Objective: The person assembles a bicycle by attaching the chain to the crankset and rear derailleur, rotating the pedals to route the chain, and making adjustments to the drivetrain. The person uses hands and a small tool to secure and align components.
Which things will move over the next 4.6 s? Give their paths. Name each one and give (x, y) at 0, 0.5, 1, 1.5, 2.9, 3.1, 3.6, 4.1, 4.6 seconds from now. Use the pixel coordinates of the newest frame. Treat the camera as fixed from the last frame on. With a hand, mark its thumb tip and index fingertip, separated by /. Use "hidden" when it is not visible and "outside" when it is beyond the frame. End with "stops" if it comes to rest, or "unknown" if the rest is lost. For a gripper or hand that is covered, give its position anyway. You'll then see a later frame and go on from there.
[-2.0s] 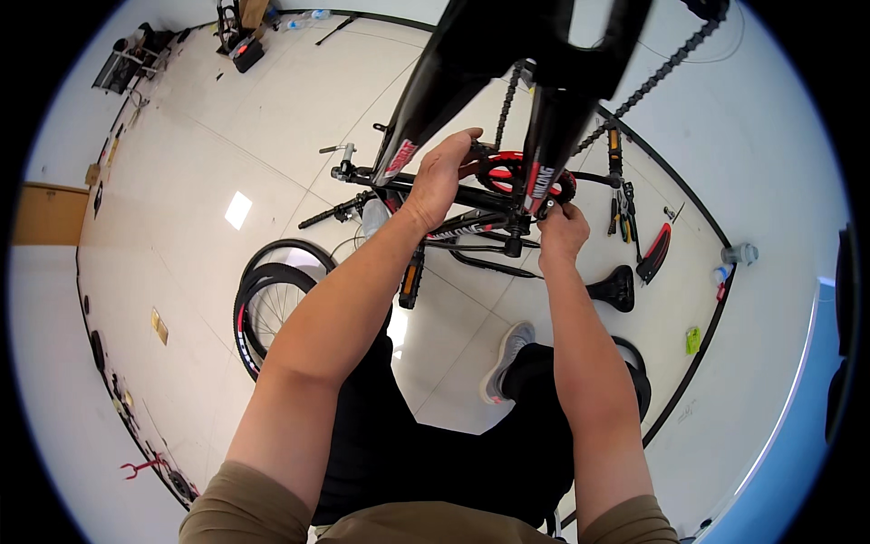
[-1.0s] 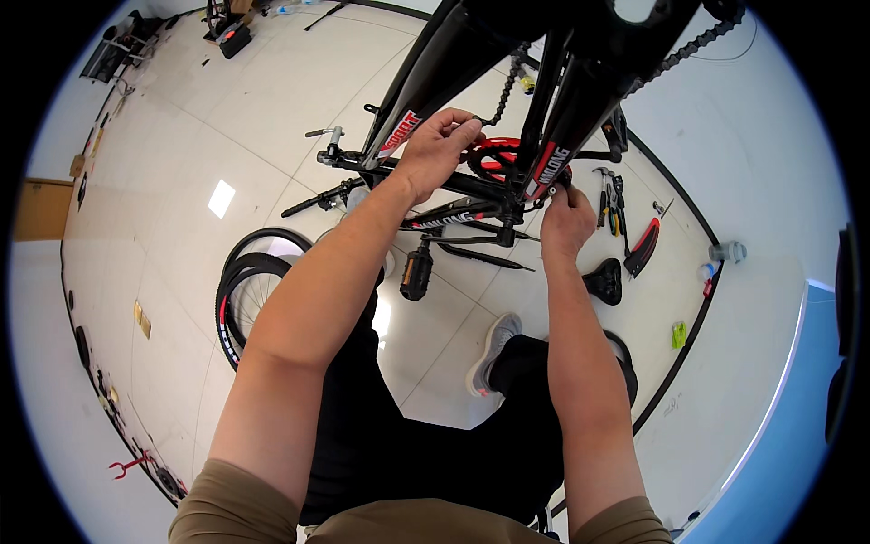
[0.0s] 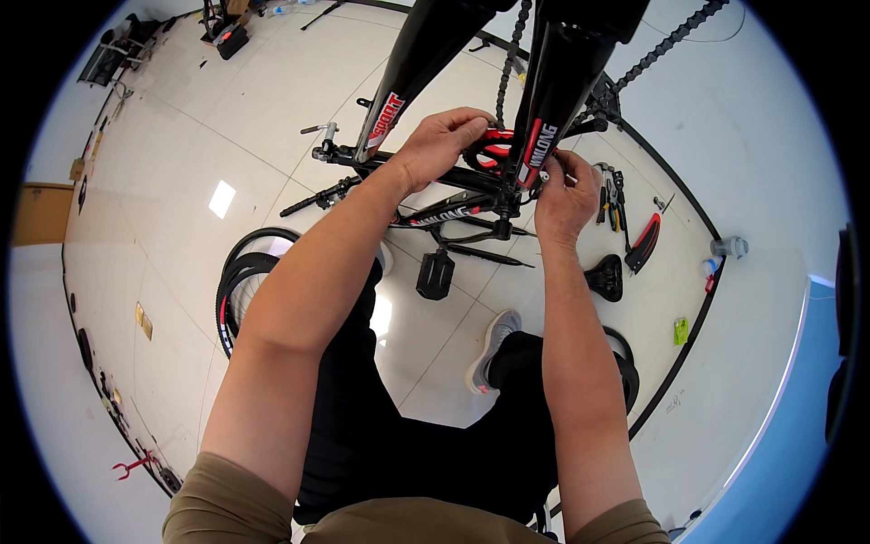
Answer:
bicycle chain: (502, 98) (587, 125) (609, 127) (620, 126) (650, 151) (653, 142) (649, 134) (637, 151) (653, 159)
red and black crankset with pedals: (495, 152) (511, 157) (532, 161) (536, 162) (522, 172) (526, 175) (530, 177) (533, 177) (550, 180)
left hand: (484, 124)/(495, 126) (491, 143)/(495, 136) (480, 153)/(480, 131) (471, 154)/(476, 131) (468, 167)/(481, 140) (469, 166)/(484, 140) (466, 167)/(485, 140) (467, 167)/(480, 145) (469, 166)/(479, 147)
right hand: (551, 160)/(558, 155) (547, 161)/(553, 155) (535, 161)/(542, 154) (535, 164)/(542, 155) (569, 138)/(560, 131) (572, 136)/(561, 128) (585, 134)/(574, 131) (568, 173)/(567, 161) (574, 166)/(570, 164)

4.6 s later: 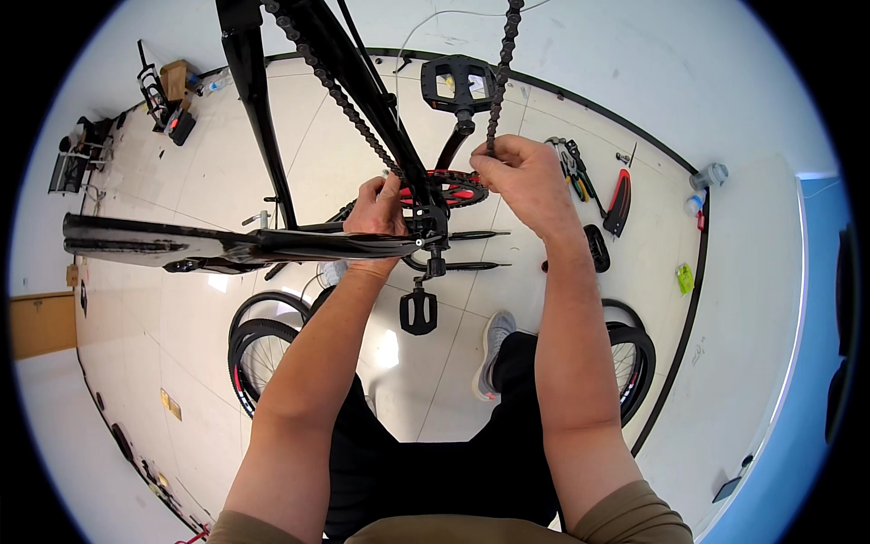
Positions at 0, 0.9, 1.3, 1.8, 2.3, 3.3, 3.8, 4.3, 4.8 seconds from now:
black bicycle frame: (426, 220) (432, 221) (431, 222) (428, 221) (418, 222) (416, 216) (420, 218) (409, 214) (403, 225)
bicycle chain: (492, 133) (471, 146) (474, 142) (489, 139) (502, 133) (503, 43) stops
left hand: (396, 193)/(397, 173) (402, 193)/(384, 163) (401, 201)/(392, 174) (402, 210)/(402, 173) (307, 320)/(303, 294) (366, 137)/(307, 148) (346, 119)/(297, 132) (294, 120)/(260, 145) (299, 139)/(260, 153)
right hand: (481, 161)/(481, 159) (471, 188)/(472, 178) (468, 189)/(468, 179) (466, 189)/(466, 179) (466, 190)/(467, 181) (639, 326)/(629, 342) (626, 442)/(624, 435) (620, 436)/(615, 432) (619, 435)/(613, 430)

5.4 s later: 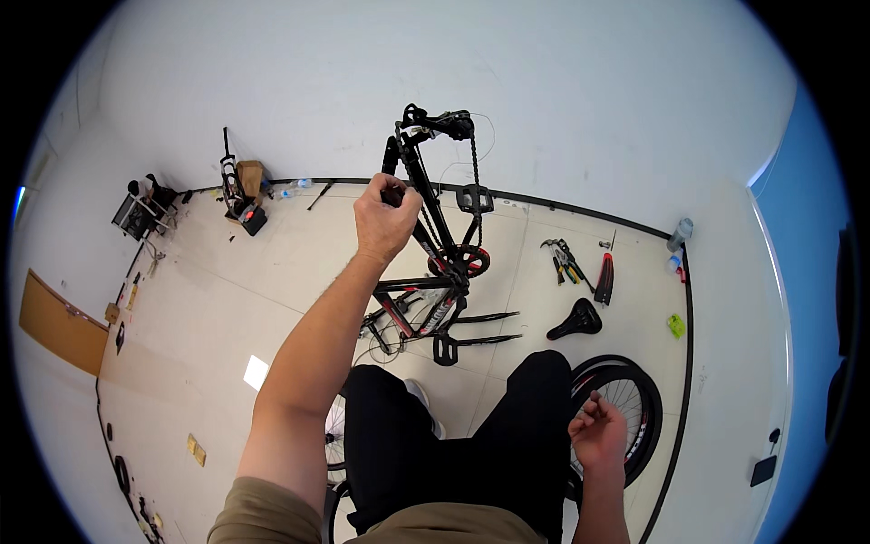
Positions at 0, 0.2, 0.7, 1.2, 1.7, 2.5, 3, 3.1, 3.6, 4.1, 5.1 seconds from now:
right hand: (602, 399)/(596, 394) (601, 398)/(596, 392) (596, 382)/(589, 379) (596, 385)/(589, 381) (598, 385)/(591, 380) (595, 385)/(588, 379) (595, 384)/(587, 380) (595, 384)/(587, 380) (594, 385)/(587, 381) (583, 385)/(576, 381) (450, 362)/(442, 367)

